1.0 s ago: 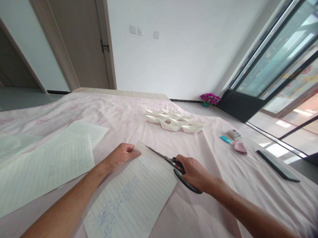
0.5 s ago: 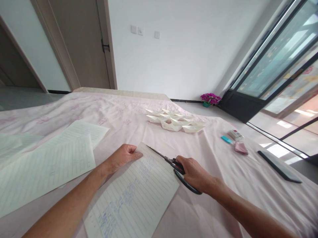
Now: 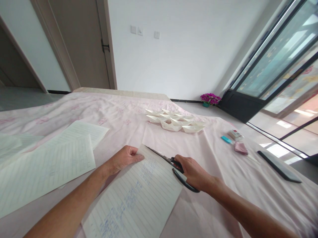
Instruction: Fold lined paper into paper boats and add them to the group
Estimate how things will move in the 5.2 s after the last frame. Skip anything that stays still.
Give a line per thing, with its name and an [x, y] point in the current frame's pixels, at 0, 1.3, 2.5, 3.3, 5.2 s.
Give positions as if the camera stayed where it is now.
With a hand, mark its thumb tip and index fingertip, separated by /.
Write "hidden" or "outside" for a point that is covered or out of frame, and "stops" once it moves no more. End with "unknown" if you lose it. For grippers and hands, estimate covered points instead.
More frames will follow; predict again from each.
lined paper sheet with blue writing: [137, 196] [136, 198] [113, 130] stops
black-handled scissors: [172, 164] [171, 165] hidden [223, 164] [223, 164]
thin paper strip: hidden hidden [154, 162] [145, 151] hidden
left hand: [146, 158]/[147, 160] [147, 161]/[149, 163] [94, 133]/[89, 134] [101, 134]/[98, 131] [102, 133]/[99, 132]

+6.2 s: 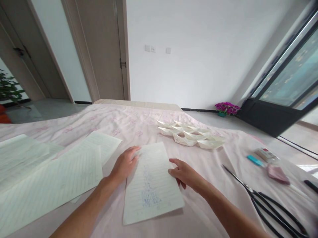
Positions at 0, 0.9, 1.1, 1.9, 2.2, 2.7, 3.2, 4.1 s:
lined paper sheet with blue writing: [151, 180] [150, 180] [150, 180] [151, 173] [152, 171] [153, 170] [154, 164] [155, 164]
left hand: [137, 157]/[140, 148] [133, 154]/[135, 147] [134, 162]/[139, 160] [133, 169]/[142, 166] [130, 172]/[142, 171] [129, 203]/[148, 176] [142, 183]/[151, 173] [144, 182]/[152, 175]
right hand: [171, 169]/[169, 160] [169, 162]/[163, 153] [178, 169]/[165, 165] [170, 172]/[164, 169] [175, 169]/[166, 165] [177, 169]/[167, 164] [174, 168]/[168, 164] [174, 168]/[178, 176]

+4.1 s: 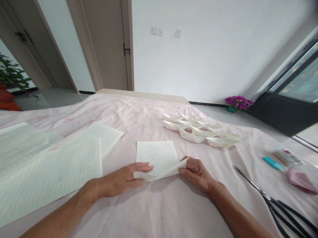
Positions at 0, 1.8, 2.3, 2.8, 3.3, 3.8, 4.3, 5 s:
left hand: [146, 183]/[155, 175] [144, 183]/[144, 180] [146, 179]/[146, 176] [148, 169]/[148, 174] [142, 155]/[143, 149] [140, 147]/[140, 148] stops

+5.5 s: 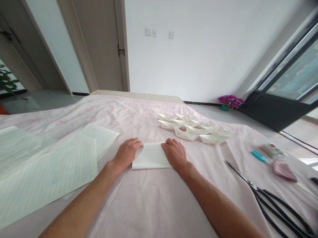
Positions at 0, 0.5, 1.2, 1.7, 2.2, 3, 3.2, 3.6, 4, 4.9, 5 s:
lined paper sheet with blue writing: [151, 156] [154, 155] [151, 153] [151, 156] [152, 156] [155, 156] [154, 156] [156, 157] [153, 154] [156, 153] [157, 147]
right hand: [164, 147]/[164, 149] [166, 150]/[163, 151] [153, 153]/[159, 148] [159, 155]/[164, 144] [165, 156]/[168, 144] [170, 156]/[173, 145] [174, 155]/[174, 146] [171, 156]/[171, 145] [178, 155]/[172, 145] [170, 154]/[169, 142] [171, 153]/[170, 145]

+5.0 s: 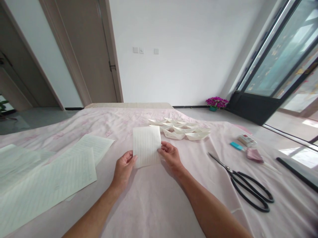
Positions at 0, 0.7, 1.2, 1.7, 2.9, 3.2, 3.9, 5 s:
lined paper sheet with blue writing: [147, 146] [149, 168] [149, 166] [150, 163] stops
left hand: [138, 156]/[139, 152] [138, 167]/[145, 160] [131, 174]/[146, 165] [142, 170]/[139, 175] [137, 169]/[135, 170] [137, 166]/[137, 158] [139, 169]/[142, 164] [139, 165]/[142, 161]
right hand: [159, 150]/[158, 144] [155, 162]/[149, 160] [162, 166]/[154, 165] [159, 160]/[164, 169] [161, 157]/[163, 161] [160, 156]/[162, 160] [161, 157]/[162, 160] [162, 157]/[164, 160]

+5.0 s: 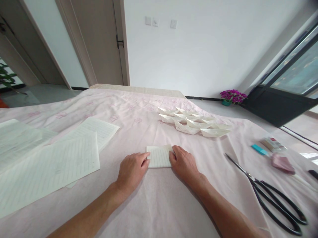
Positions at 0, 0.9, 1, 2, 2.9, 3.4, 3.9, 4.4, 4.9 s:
lined paper sheet with blue writing: [160, 157] [161, 157] [161, 158] [161, 158] [160, 158] [160, 159] [160, 159] [160, 161] [162, 165]
left hand: [147, 159]/[150, 155] [147, 160]/[153, 155] [148, 160]/[154, 155] [146, 161]/[154, 153] [156, 162]/[153, 149] [148, 163]/[150, 150] [144, 163]/[149, 152] [148, 165]/[152, 159] [147, 156]/[149, 150]
right hand: [173, 153]/[175, 157] [176, 154]/[175, 147] [176, 153]/[174, 148] [173, 154]/[172, 157] [167, 161]/[168, 160] [172, 164]/[170, 155] [173, 170]/[169, 163] [177, 162]/[173, 163] [177, 159]/[173, 153]

